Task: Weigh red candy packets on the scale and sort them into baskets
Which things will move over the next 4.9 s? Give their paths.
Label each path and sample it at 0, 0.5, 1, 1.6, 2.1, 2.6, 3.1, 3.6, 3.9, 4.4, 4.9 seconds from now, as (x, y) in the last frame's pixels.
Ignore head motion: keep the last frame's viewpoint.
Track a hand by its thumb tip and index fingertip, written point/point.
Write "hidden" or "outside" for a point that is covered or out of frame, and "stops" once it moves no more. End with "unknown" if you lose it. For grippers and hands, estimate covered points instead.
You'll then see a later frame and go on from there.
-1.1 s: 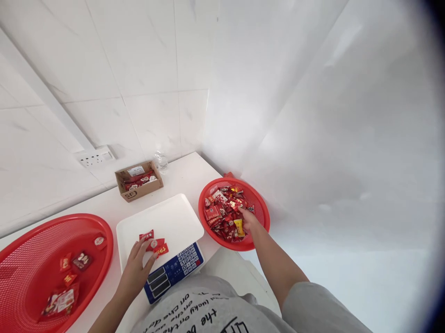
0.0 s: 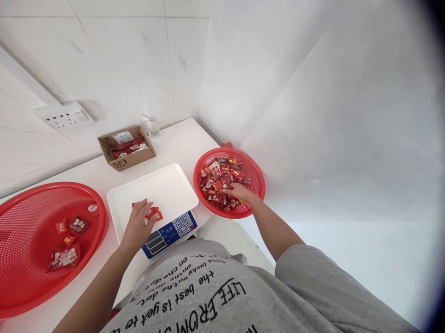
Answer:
dark red candy packet: (226, 187) (193, 185) (162, 192) stops
left hand: (156, 214)/(154, 204) (153, 223)/(146, 208) (167, 215)/(159, 198) (165, 210)/(158, 195) (163, 207)/(153, 193) (167, 202)/(156, 190) (167, 199)/(157, 189) (165, 200)/(157, 190) (166, 200)/(158, 189) (167, 202)/(158, 190) (165, 204)/(156, 192)
right hand: (222, 191)/(226, 191) (193, 186)/(192, 185) (206, 186)/(205, 181) (208, 185)/(209, 173) (230, 172)/(230, 167) (232, 175)/(232, 165) unknown

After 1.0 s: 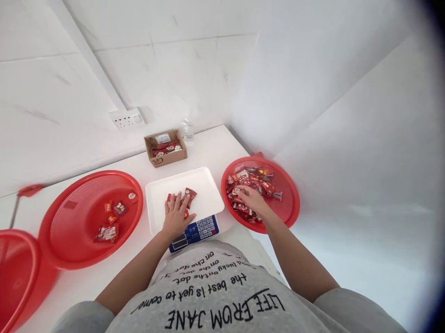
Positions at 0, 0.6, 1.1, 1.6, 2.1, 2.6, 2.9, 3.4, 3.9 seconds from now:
left hand: (193, 213)/(188, 196) (192, 208)/(188, 193) (191, 205)/(184, 191) (195, 201)/(187, 188) (196, 198)/(187, 187) (194, 198)/(187, 188) (195, 199)/(188, 188) (195, 201)/(188, 189) (193, 202)/(187, 190)
right hand: (236, 192)/(234, 187) (235, 191)/(236, 179) (261, 181)/(260, 176) (261, 185)/(262, 175) unknown

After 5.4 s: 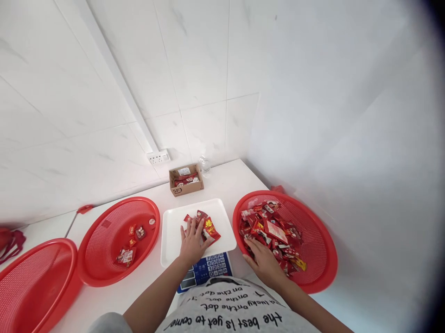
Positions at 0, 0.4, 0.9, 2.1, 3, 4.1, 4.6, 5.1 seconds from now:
red and yellow candy packet: (211, 229) (211, 229) (211, 229) (211, 229) (211, 229) (211, 229) (211, 229) (207, 219)
left hand: (210, 237)/(203, 219) (211, 233)/(206, 217) (206, 229)/(198, 214) (208, 229)/(203, 215) (144, 229)/(138, 223) (180, 248)/(177, 227) (203, 234)/(200, 214) (196, 227)/(198, 225)
right hand: (244, 255)/(242, 241) (241, 258)/(243, 242) (242, 257)/(244, 244) (243, 259)/(245, 246) (245, 259)/(249, 250) (242, 255)/(247, 249) stops

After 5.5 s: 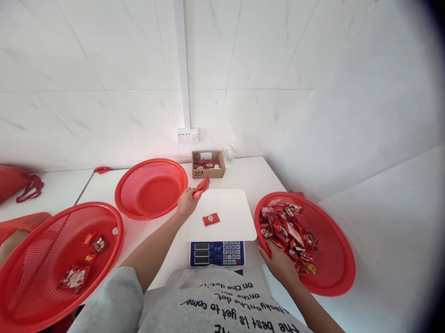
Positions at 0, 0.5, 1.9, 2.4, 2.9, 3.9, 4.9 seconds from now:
red candy packet with yellow lettering: (197, 193) (163, 189) (173, 199) (173, 199) hidden hidden hidden
red candy packet with round white logo: (211, 219) (211, 219) (161, 203) hidden hidden (167, 200) (167, 200)
dark red candy packet: (202, 187) (162, 187) hidden hidden hidden hidden hidden
red and yellow candy packet: (204, 184) (165, 187) stops
left hand: (199, 192)/(199, 194) (166, 186)/(158, 179) (164, 204)/(165, 201) unknown
right hand: (261, 247)/(264, 240) (260, 247)/(263, 241) (261, 248)/(262, 243) (261, 248)/(262, 240) (268, 237)/(262, 232) (276, 249)/(275, 230) (267, 241)/(257, 223)

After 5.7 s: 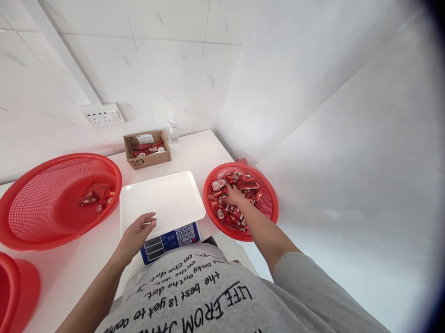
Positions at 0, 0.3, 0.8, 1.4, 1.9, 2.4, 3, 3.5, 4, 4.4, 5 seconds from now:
flat red candy packet: hidden hidden hidden (82, 244) (54, 264) (34, 277) (54, 266) (80, 287) (95, 260) (93, 272) (93, 272)
red and white candy packet: hidden hidden hidden (165, 211) (168, 204) (169, 202) (174, 204) (165, 210) (165, 210) (165, 210) (170, 208)
red patterned candy packet: hidden hidden hidden (173, 215) (169, 214) (170, 212) (173, 217) (175, 246) (178, 239) (181, 231) (190, 218)
left hand: (157, 221)/(156, 215) (158, 221)/(157, 215) (159, 222)/(159, 216) (151, 206)/(159, 204) (139, 212)/(143, 211) (138, 211)/(145, 210) (144, 217)/(144, 212) (155, 227)/(156, 234) (145, 220)/(141, 214) (167, 239)/(163, 218) (166, 236)/(163, 216)
right hand: (222, 200)/(226, 182) (225, 201)/(223, 192) (233, 189)/(234, 186) (161, 206)/(163, 199) (170, 201)/(169, 200) (171, 203)/(171, 199) (172, 204)/(176, 193) (161, 235)/(167, 239) (170, 225)/(172, 225) (175, 219)/(175, 217) (177, 206)/(179, 208)

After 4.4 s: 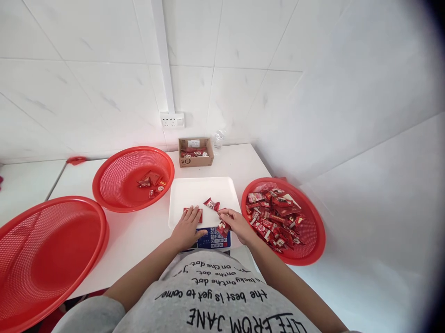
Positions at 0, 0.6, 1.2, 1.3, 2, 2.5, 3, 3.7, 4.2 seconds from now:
red patterned candy packet: (223, 227) (229, 219) (228, 221) (228, 222) (229, 229) stops
left hand: (208, 231)/(205, 212) (206, 229)/(203, 210) (207, 208)/(207, 208) (206, 207)/(207, 207) (209, 214)/(205, 209) (212, 211)/(209, 210) (213, 213)/(209, 212) (207, 204)/(204, 211) (209, 204)/(206, 215)
right hand: (220, 214)/(218, 213) (218, 204)/(218, 207) (218, 206)/(217, 208) (218, 206)/(217, 208) (214, 212)/(219, 219) (213, 210)/(219, 218) (214, 210)/(216, 216) (216, 209)/(225, 220) (218, 205)/(224, 217)

